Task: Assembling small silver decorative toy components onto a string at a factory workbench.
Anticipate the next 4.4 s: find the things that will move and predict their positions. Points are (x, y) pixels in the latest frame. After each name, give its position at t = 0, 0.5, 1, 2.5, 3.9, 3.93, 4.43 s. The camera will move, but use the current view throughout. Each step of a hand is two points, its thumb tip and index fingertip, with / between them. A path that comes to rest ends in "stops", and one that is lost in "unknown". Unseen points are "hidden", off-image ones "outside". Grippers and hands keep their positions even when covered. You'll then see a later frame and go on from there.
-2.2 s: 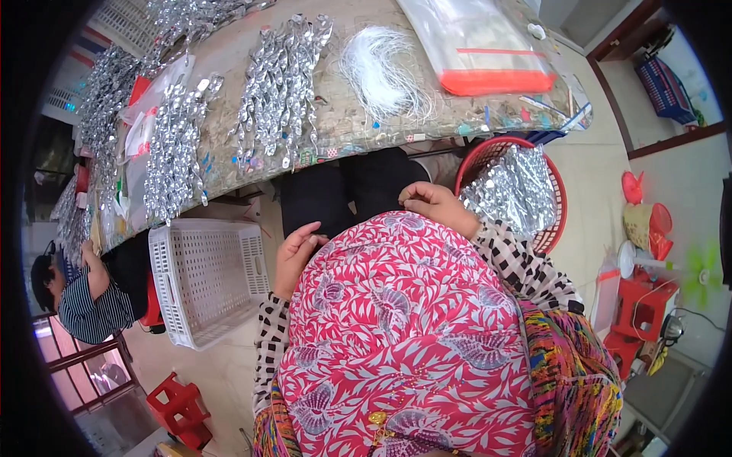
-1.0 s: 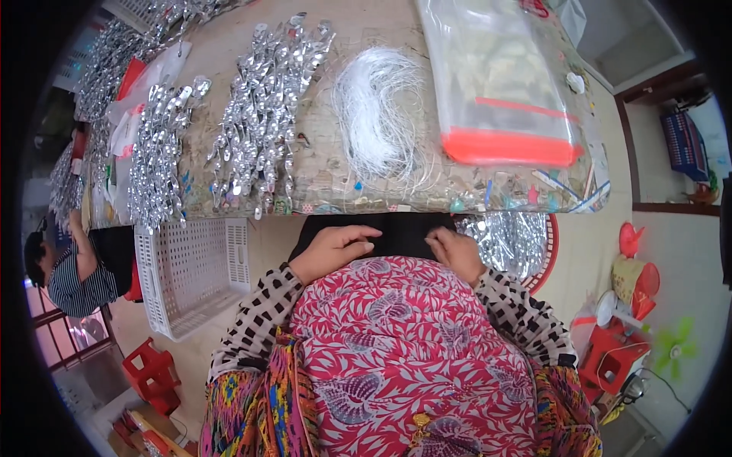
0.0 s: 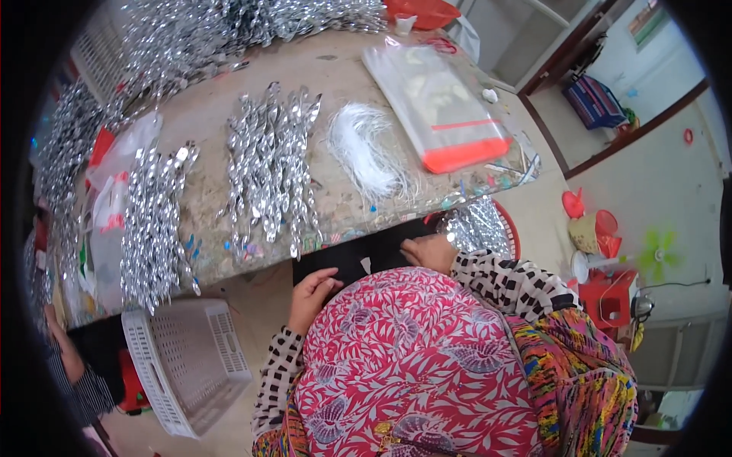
left hand: (331, 282)/(336, 271) (317, 284)/(324, 280) (306, 286)/(313, 282) (246, 173)/(239, 185) (243, 209)/(253, 219) (243, 210)/(253, 220) (259, 125)/(264, 132)
right hand: (405, 257)/(408, 249) (392, 256)/(388, 244) (380, 253)/(372, 243) (289, 156)/(281, 156) (273, 118)/(270, 126) (273, 116)/(271, 124) (275, 151)/(275, 161)

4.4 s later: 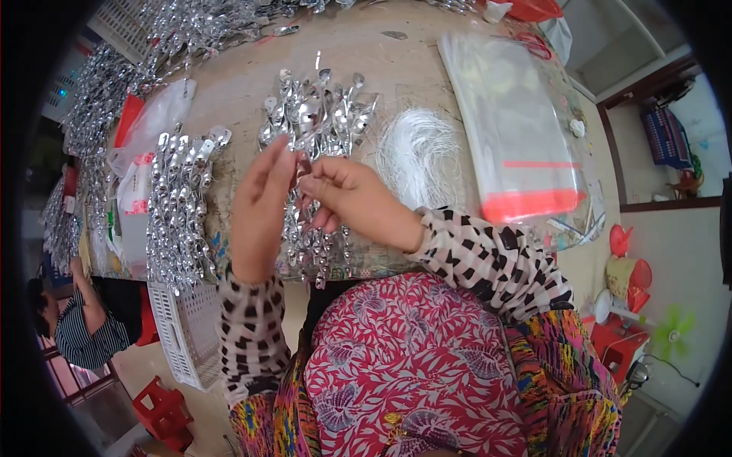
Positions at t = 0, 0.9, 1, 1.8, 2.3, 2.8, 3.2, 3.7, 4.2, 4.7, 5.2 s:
twisted silver strip: (305, 183) (334, 195) (328, 176) (323, 172) (326, 174) (329, 180) (332, 182) (341, 187) (355, 234) (378, 226) (385, 229)
thin white string: hidden hidden hidden (387, 162) (393, 164) (398, 171) (398, 177) (392, 193) (418, 173) (411, 181) (413, 166)
left hand: (283, 153)/(293, 152) (339, 169)/(343, 174) (341, 165)/(344, 168) (369, 166)/(366, 166) (371, 170)/(375, 163) (371, 176)/(381, 178) (379, 182)/(376, 187) (382, 195)/(383, 193) (368, 166)/(395, 169) (367, 183)/(400, 167) (386, 197)/(404, 172)
right hand: (304, 184)/(305, 192) (395, 100)/(390, 96) (396, 96)/(392, 92) (402, 164)/(408, 161) (408, 165)/(413, 164) (413, 166)/(421, 165) (416, 170)/(426, 167) (402, 199)/(395, 187) (435, 176)/(432, 171) (434, 189)/(422, 179) (436, 174)/(431, 182)

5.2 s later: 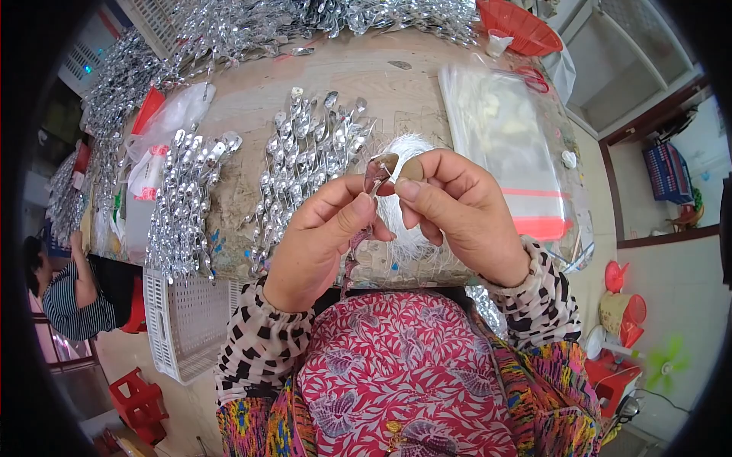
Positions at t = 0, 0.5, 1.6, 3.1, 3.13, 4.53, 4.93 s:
twisted silver strip: (363, 228) (386, 189) (392, 206) (342, 198) (342, 197) (348, 213) (345, 250)
thin white string: (388, 173) (400, 178) (410, 199) (393, 162) (391, 165) (373, 201) (379, 225)
left hand: (364, 199)/(384, 182) (377, 211)/(387, 188) (385, 228)/(398, 189) (337, 209)/(352, 178) (338, 209)/(353, 178) (335, 230)/(357, 200) (336, 266)/(357, 230)
right hand: (406, 180)/(403, 188) (410, 191)/(407, 188) (413, 206)/(426, 158) (430, 143)/(421, 151) (422, 148)/(414, 154) (386, 202)/(385, 214) (389, 196)/(392, 206)

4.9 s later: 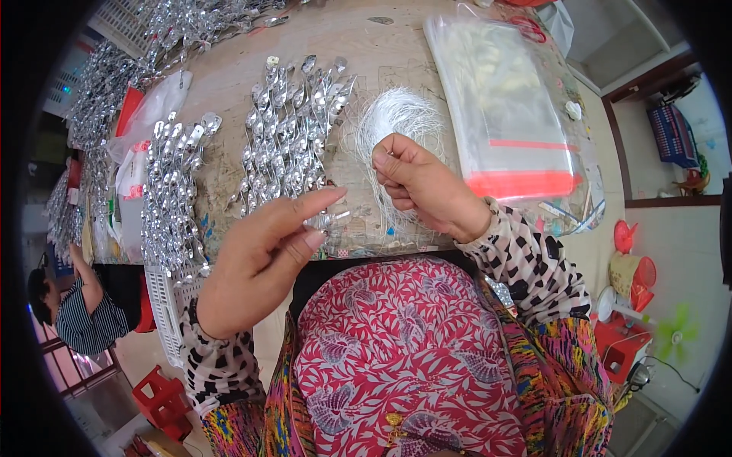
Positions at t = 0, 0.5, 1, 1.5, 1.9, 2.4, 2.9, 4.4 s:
twisted silver strip: (324, 221) (346, 271) (349, 280) hidden hidden hidden hidden hidden
thin white string: (366, 189) (350, 228) (364, 220) (378, 222) (389, 222) (387, 220) (389, 225) (393, 235)
left hand: (315, 239)/(335, 196) (334, 262)/(360, 260) (349, 222)/(366, 221) (362, 233)/(367, 233) (364, 230)/(367, 229) (367, 231)/(370, 229) (376, 234)/(382, 236) (380, 246)/(383, 244)
right hand: (373, 155)/(378, 166) (353, 192)/(355, 191) (360, 215)/(363, 209) (389, 228)/(386, 228) (416, 216)/(417, 213) (408, 204)/(405, 204) (404, 217)/(400, 216) (402, 222)/(398, 225)

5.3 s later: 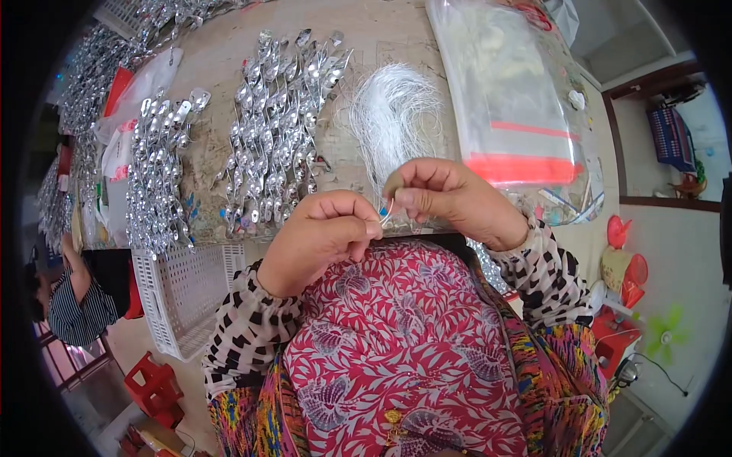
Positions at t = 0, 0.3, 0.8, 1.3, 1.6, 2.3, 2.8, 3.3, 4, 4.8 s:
twisted silver strip: hidden hidden hidden hidden (345, 243) hidden hidden hidden (330, 283) (150, 158)
thin white string: (389, 213) (390, 218) (386, 226) (405, 216) (390, 178) (368, 216) (372, 218) (365, 196) hidden hidden
left hand: (372, 229)/(375, 227) (372, 231)/(375, 229) (373, 234)/(378, 233) (371, 236)/(373, 237) (360, 206)/(366, 198) (359, 214)/(363, 216) (363, 224)/(367, 227) (346, 217)/(344, 218) (340, 251)/(347, 266) (149, 144)/(135, 137)
right hand: (401, 202)/(391, 203) (412, 208)/(392, 192) (404, 223)/(398, 214) (438, 212)/(425, 219) (411, 199)/(395, 202) (392, 221)/(383, 198) (377, 236)/(369, 203) (379, 182)/(384, 145) (428, 101)/(436, 67) (362, 246)/(353, 242)

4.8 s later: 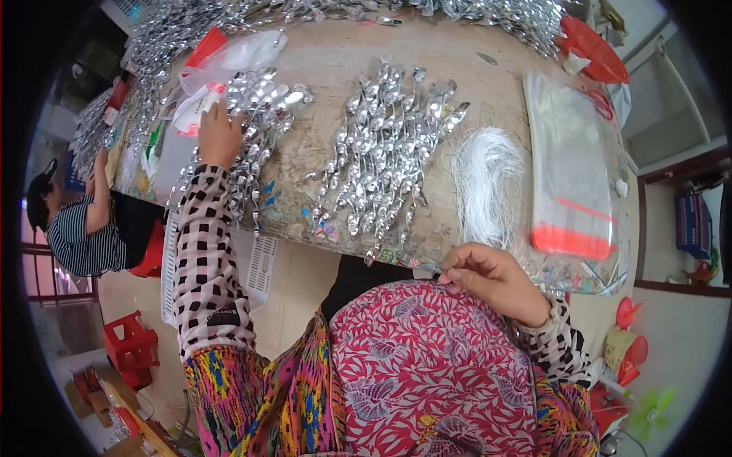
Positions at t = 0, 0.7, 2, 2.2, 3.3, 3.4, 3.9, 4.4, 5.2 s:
twisted silver strip: hidden (353, 187) (399, 254) (396, 249) (425, 244) (423, 243) (425, 248) (426, 244) (446, 242)
thin white string: hidden hidden hidden hidden (462, 231) (462, 233) (446, 269) (447, 270) (473, 235)
left hand: (237, 112)/(224, 99) (366, 168)/(340, 182) (399, 265)/(403, 271) (396, 254)/(403, 263) (439, 260)/(441, 255) (439, 257)/(437, 260) (441, 265)/(439, 263) (440, 263)/(440, 262) (441, 245)/(453, 241)
right hand: (455, 274)/(447, 269) (437, 296)/(429, 292) (491, 238)/(490, 227) (478, 256)/(475, 247) (471, 253)/(467, 242) (479, 242)/(475, 228) (455, 279)/(455, 270) (456, 278)/(456, 274) (482, 251)/(479, 246)

